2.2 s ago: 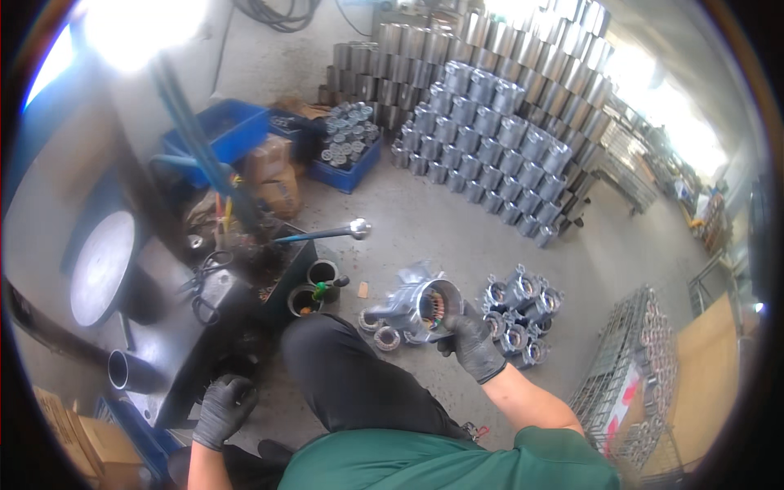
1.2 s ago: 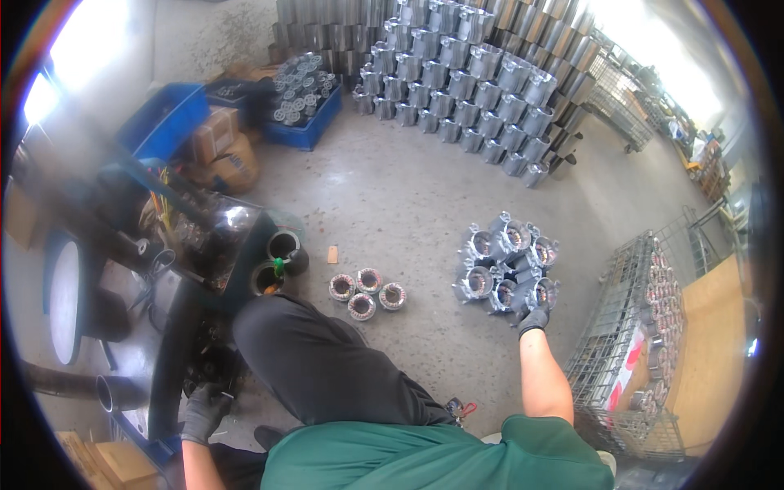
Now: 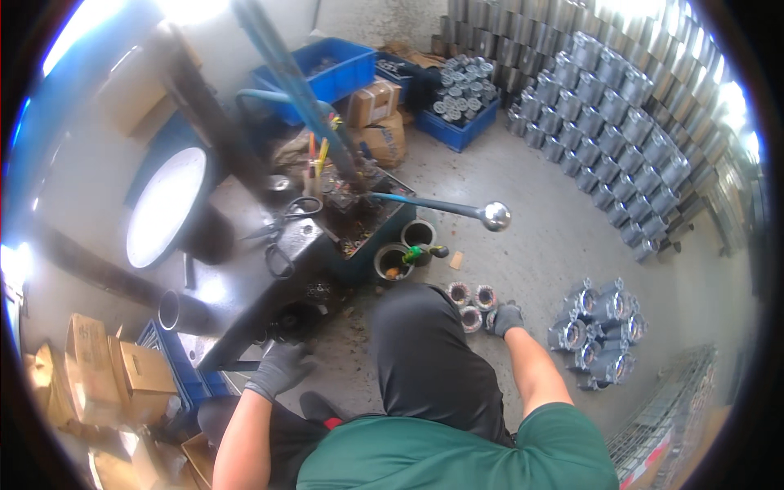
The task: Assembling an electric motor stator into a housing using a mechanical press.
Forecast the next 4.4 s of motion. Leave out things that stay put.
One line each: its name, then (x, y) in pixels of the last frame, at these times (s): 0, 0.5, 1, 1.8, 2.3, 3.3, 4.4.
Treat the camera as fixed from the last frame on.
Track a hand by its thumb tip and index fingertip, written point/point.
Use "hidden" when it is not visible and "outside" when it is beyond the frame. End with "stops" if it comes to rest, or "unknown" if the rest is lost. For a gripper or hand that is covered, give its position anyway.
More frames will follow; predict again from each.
copper-wound stator: (492, 321) (427, 316) (274, 290) (240, 286) (250, 282) (245, 278) (244, 279)
black-handled scissors: (279, 230) (279, 230) (279, 230) (295, 233) (309, 209) (324, 282) (312, 311)
left hand: (311, 365)/(306, 352) (344, 343)/(339, 324) (286, 289)/(270, 270) (268, 295)/(248, 263) (286, 294)/(261, 272) (283, 292)/(260, 268) (281, 285)/(255, 272)
right hand: (487, 326)/(495, 311) (494, 287)/(498, 274) (313, 298)/(276, 265) (306, 223)/(280, 228) (310, 205)/(286, 194) (330, 287)/(301, 250) (328, 285)/(290, 266)

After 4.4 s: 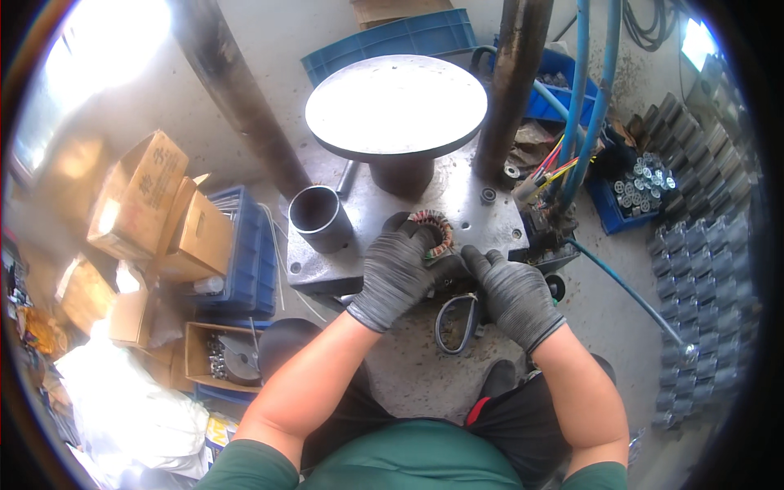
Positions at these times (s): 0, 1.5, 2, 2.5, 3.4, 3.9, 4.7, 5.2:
black-handled scissors: (463, 306) (467, 287) (503, 350) (541, 322) (547, 309) (507, 302) (448, 300) (448, 285)
left hand: (455, 263)/(436, 233) (450, 265)/(437, 231) (460, 318)/(482, 299) (469, 316)/(483, 280) (462, 313)/(469, 293) (444, 260)/(453, 228) (437, 257)/(441, 220) (445, 248)/(443, 219)
right hand: (494, 292)/(471, 250) (490, 291)/(481, 241) (496, 335)/(465, 307) (530, 322)/(510, 302) (535, 311)/(518, 295) (508, 301)/(501, 270) (478, 290)/(466, 271) (478, 276)/(470, 256)

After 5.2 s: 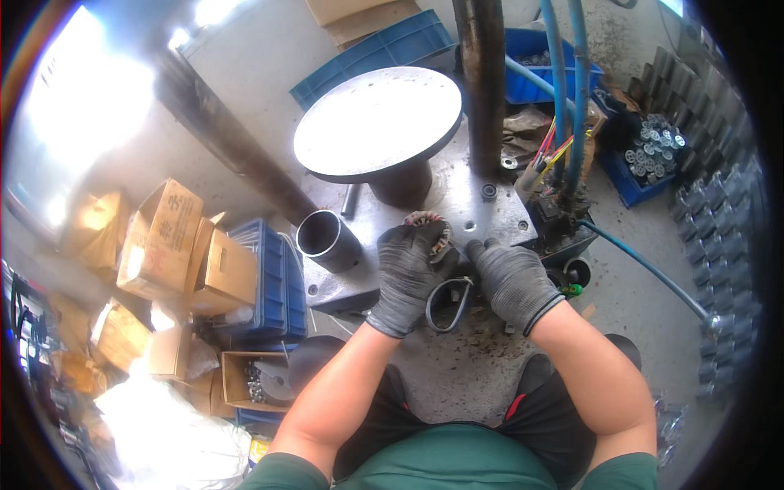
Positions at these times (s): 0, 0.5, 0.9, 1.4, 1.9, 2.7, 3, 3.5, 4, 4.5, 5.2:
black-handled scissors: (458, 288) (472, 289) (478, 297) (453, 301) (456, 281) (463, 302) (458, 303) (458, 306) (458, 306) (453, 286) (508, 318)
left hand: (451, 251)/(443, 224) (438, 257)/(435, 230) (432, 267)/(428, 231) (444, 265)/(431, 226) (447, 244)/(434, 232) (448, 266)/(440, 224) (450, 265)/(442, 222) (448, 267)/(440, 224) (448, 269)/(441, 224) (447, 252)/(434, 225) (470, 288)/(479, 257)
right hand: (489, 274)/(478, 255) (505, 278)/(493, 257) (505, 283)/(494, 259) (484, 289)/(471, 270) (486, 264)/(479, 249) (486, 287)/(476, 274) (489, 290)/(474, 271) (491, 290)/(475, 271) (493, 293)/(476, 271) (484, 269)/(476, 257) (519, 297)/(501, 275)

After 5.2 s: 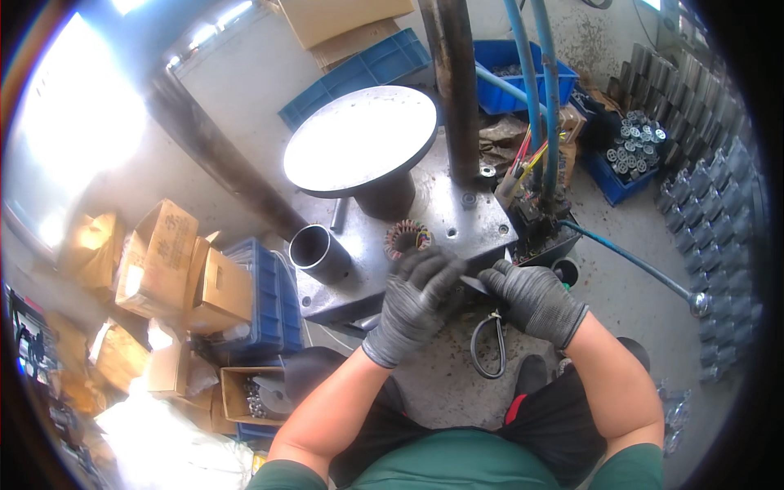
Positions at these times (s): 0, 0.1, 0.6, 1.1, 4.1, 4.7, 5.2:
black-handled scissors: (495, 318) (500, 333) (521, 331) (536, 267) hidden hidden hidden
left hand: (456, 292)/(461, 261) (467, 310)/(479, 282) (478, 329)/(482, 302) (451, 299)/(448, 281) outside outside outside
right hand: (504, 298)/(485, 278) (502, 312)/(480, 292) (516, 340)/(495, 329) (528, 279)/(511, 263) unknown

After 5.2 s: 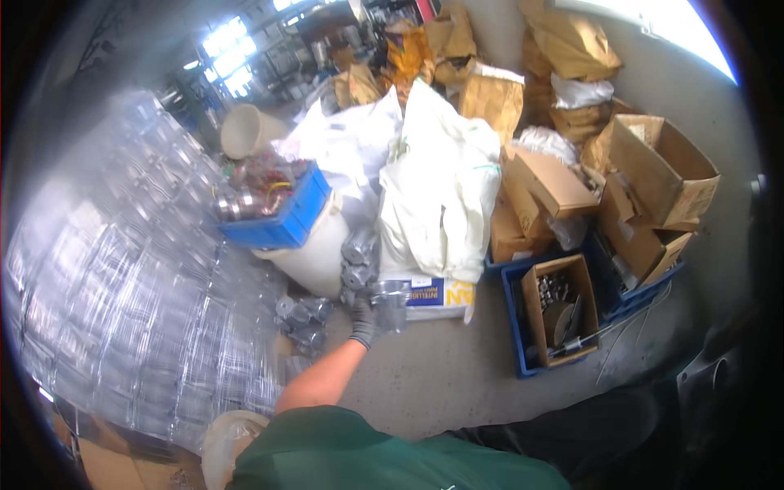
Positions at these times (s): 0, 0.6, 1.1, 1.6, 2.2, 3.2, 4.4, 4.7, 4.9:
aluminium motor housing: (387, 306) (697, 392) hidden hidden hidden hidden hidden hidden hidden
left hand: (381, 300)/(377, 296) (712, 344)/(718, 327) unknown

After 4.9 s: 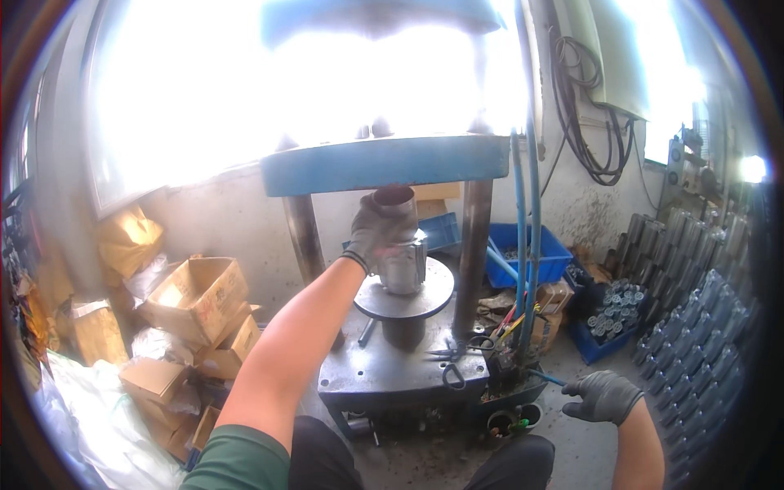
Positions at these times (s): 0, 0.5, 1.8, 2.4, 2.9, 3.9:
blue press lever with ball knob: (555, 381) (547, 376) (543, 398) (542, 400) (538, 400) (534, 392)
left hand: (408, 207)/(395, 203) (392, 216)/(380, 207) (402, 257)/(370, 239) (403, 255)/(373, 244) stops
right hand: (564, 411)/(569, 391) (560, 408)/(564, 388) (566, 446)/(570, 440) (575, 440)/(578, 437) (578, 437)/(580, 436) (591, 421)/(585, 412)

